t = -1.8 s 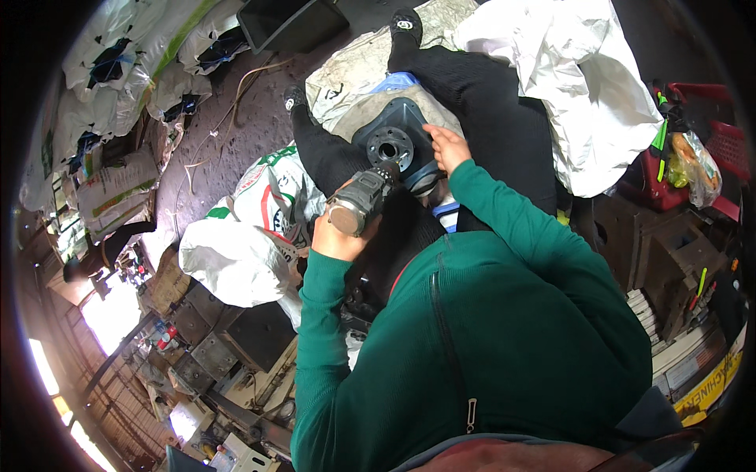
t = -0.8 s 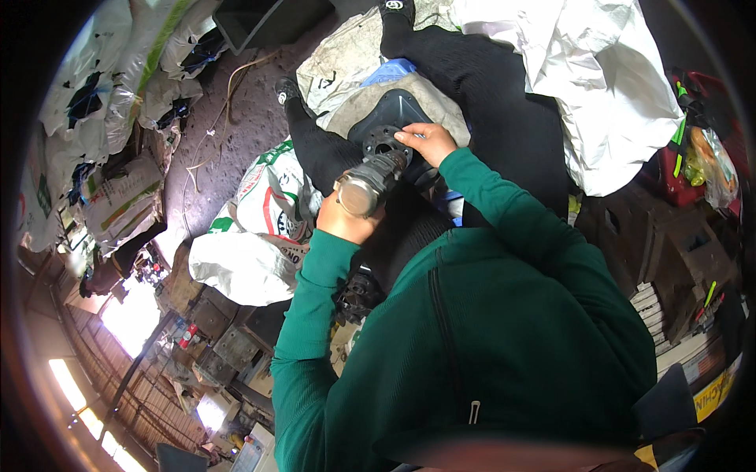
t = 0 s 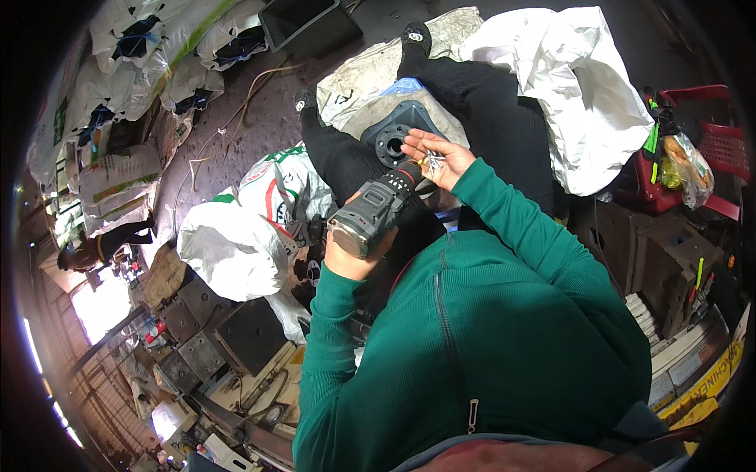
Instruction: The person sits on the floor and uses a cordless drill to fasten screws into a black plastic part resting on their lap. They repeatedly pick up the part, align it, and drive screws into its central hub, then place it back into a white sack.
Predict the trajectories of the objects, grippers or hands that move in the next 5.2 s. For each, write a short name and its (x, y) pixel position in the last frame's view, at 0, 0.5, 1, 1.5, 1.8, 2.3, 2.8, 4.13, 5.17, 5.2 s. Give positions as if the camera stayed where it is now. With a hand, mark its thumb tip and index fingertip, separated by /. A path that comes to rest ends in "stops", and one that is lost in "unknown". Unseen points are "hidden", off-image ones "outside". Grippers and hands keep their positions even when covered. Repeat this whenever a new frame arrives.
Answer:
grey cordless drill: (371, 212) (365, 212) (362, 215) (357, 212) (347, 188) (350, 163) (356, 160) (384, 267) stops
black plastic horn with round flange: (399, 133) (399, 133) (399, 133) (399, 133) (403, 140) (402, 140) (402, 139) (295, 236) hidden hidden
left hand: (391, 231)/(377, 196) (386, 234)/(369, 196) (381, 231)/(368, 197) (375, 228)/(369, 198) (370, 205)/(357, 179) (367, 174)/(355, 150) (368, 170)/(361, 147) (291, 276)/(286, 263) (272, 221)/(268, 223) (273, 222)/(268, 225)
right hand: (425, 140)/(410, 133) (420, 142)/(408, 137) (415, 144)/(407, 143) (411, 151)/(398, 147) (433, 142)/(425, 137) (404, 139)/(407, 142) (403, 144)/(409, 145) (324, 194)/(320, 200) (375, 164)/(363, 162) (375, 160)/(362, 159)

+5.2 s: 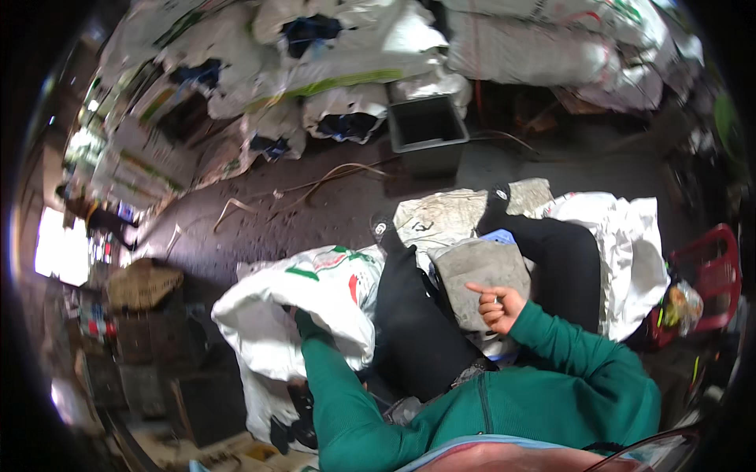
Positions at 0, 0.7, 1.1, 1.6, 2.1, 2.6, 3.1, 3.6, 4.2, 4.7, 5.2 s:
grey cordless drill: (431, 395) (431, 395) (431, 395) (431, 395) (431, 395) (431, 395) (431, 395) (453, 392) (452, 342) (452, 347) (433, 306)
black plastic square horn: hidden (361, 339) (506, 276) (494, 282) (497, 289) (491, 287) (491, 284) (490, 282) (497, 275) (497, 275) (487, 278)
black plastic round flange neck: hidden hidden hidden hidden (521, 277) (479, 270) (482, 275) (487, 277) (494, 276) (494, 276) (479, 277)
handful of silver screws: hidden hidden hidden hidden hidden (529, 279) (524, 284) (515, 294) hidden hidden hidden
left hand: (301, 308)/(294, 308) (290, 358)/(275, 335) (502, 287)/(515, 269) (494, 313)/(493, 292) (471, 330)/(463, 311) (481, 270)/(469, 260) (477, 279)/(452, 269) (454, 403)/(455, 374) (495, 361)/(485, 350) (487, 363)/(490, 334) (471, 328)/(457, 307)
right hand: (482, 290)/(465, 285) (614, 257)/(612, 259) (578, 264)/(583, 264) (599, 247)/(602, 246) (554, 266)/(550, 260) (530, 267)/(518, 259) (523, 267)/(513, 258) (511, 274)/(501, 275) (512, 292)/(503, 295) (508, 293)/(501, 301) (512, 267)/(501, 273)

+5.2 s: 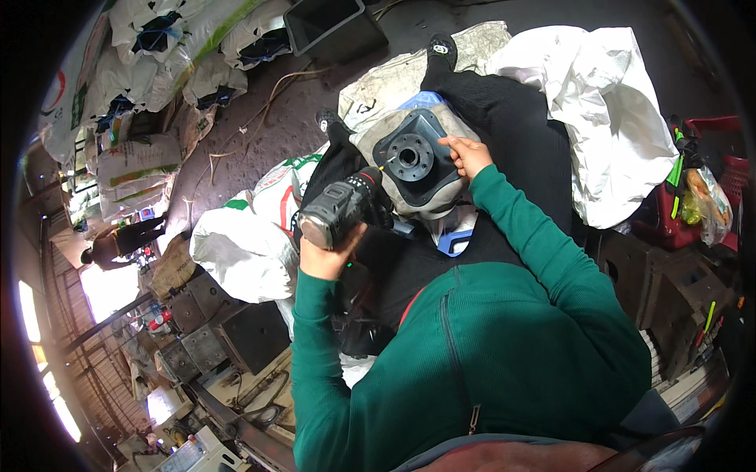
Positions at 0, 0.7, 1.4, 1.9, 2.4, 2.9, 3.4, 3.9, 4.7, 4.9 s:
grey cordless drill: (339, 209) (332, 177) (341, 169) (353, 164) (348, 169) (353, 237) (365, 231) (355, 230) (393, 244) (359, 218)
handful of silver screws: hidden hidden hidden hidden hidden (447, 172) (441, 190) (443, 190) (438, 196) hidden
left hand: (364, 230)/(347, 210) (348, 201)/(337, 182) (351, 192)/(342, 181) (361, 193)/(351, 169) (365, 197)/(356, 184) (379, 256)/(369, 244) (389, 257)/(377, 237) (379, 254)/(366, 233) (392, 259)/(386, 226) (374, 241)/(362, 210)
right hand: (447, 137)/(439, 145) (407, 149)/(415, 155) (404, 146)/(412, 150) (410, 147)/(422, 149) (413, 146)/(425, 147) (444, 136)/(417, 157) (433, 147)/(405, 180) (424, 173)/(412, 176) (421, 171)/(412, 181) (438, 162)/(429, 166)

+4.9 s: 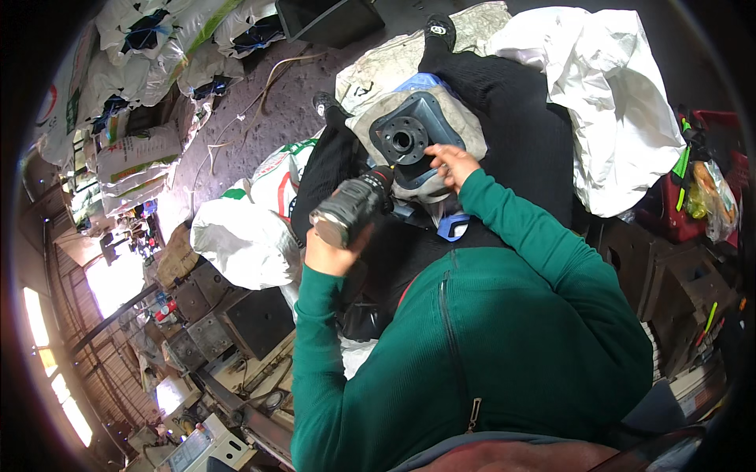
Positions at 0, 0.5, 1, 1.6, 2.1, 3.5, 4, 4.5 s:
grey cordless drill: (351, 206) (355, 185) (358, 179) (348, 183) (372, 215) (351, 206) (370, 168) (380, 156)
left hand: (369, 229)/(356, 197) (367, 207)/(356, 183) (369, 200)/(361, 179) (370, 206)/(359, 191) (396, 242)/(384, 217) (368, 233)/(360, 203) (383, 192)/(373, 167) (382, 182)/(376, 160)
right hand: (436, 146)/(426, 149) (422, 135)/(423, 134) (416, 136)/(419, 136) (416, 131)/(422, 129) (444, 126)/(414, 149) (433, 146)/(425, 148) (418, 133)/(420, 140) (414, 136)/(419, 146)

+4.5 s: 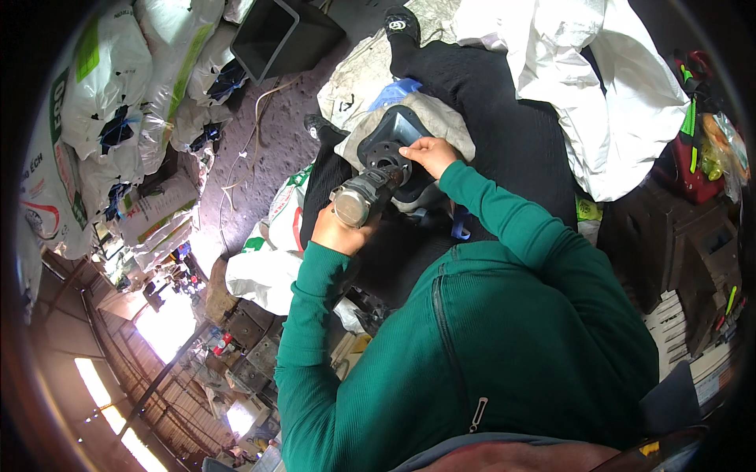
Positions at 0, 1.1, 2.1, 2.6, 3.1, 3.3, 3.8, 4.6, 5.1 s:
grey cordless drill: (366, 194) (376, 240) (365, 236) (381, 244) (344, 200) (344, 187) (348, 182) (385, 250) (398, 298)
black plastic square horn: (395, 151) (394, 150) (394, 150) (394, 150) (397, 152) (399, 152) (397, 150) (410, 137) (316, 305)
black plastic round flange neck: (385, 162) (387, 162) (387, 162) (387, 162) (392, 161) (393, 162) (391, 163) (405, 136) (331, 297)
left hand: (374, 219)/(363, 198) (399, 267)/(384, 243) (387, 259)/(372, 237) (394, 260)/(372, 226) (362, 224)/(343, 197) (359, 215)/(344, 190) (359, 201)/(349, 184) (393, 273)/(373, 239) (320, 325)/(314, 309)
right hand: (400, 152)/(409, 157) (428, 128)/(397, 161) (410, 163)/(403, 167) (406, 162)/(402, 172) (410, 140)/(411, 141) (400, 153)/(408, 154) (397, 160)/(405, 159) (413, 127)/(420, 128) (326, 280)/(326, 277)

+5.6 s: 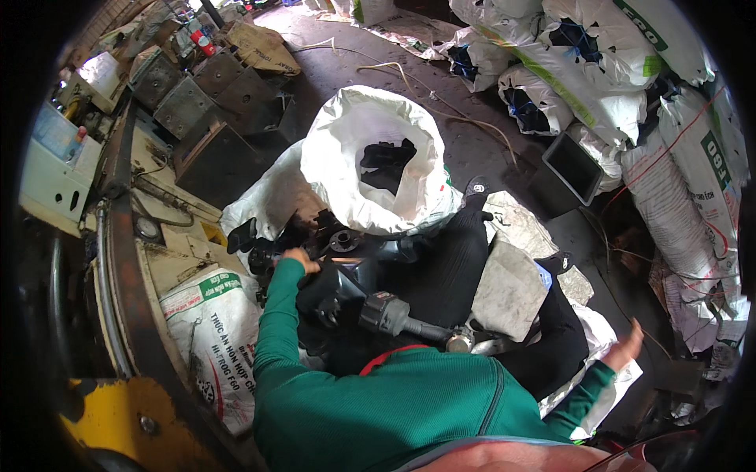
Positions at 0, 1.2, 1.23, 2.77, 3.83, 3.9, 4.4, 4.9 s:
grey cordless drill: (416, 326) hidden hidden (437, 343) (496, 321) (496, 322) (496, 308) (493, 308)
left hand: (319, 257)/(303, 248) (376, 171)/(372, 165) (378, 168)/(373, 163) (406, 348)/(432, 324) (487, 347)/(509, 304) (487, 347)/(510, 306) (490, 338)/(500, 293) (485, 336)/(498, 302)
right hand: (632, 334)/(629, 324) (581, 408)/(579, 414) (581, 407)/(579, 413) (531, 294)/(530, 294) (544, 318)/(526, 300) (544, 318)/(526, 300) (525, 318)/(518, 306) (520, 325)/(511, 319)

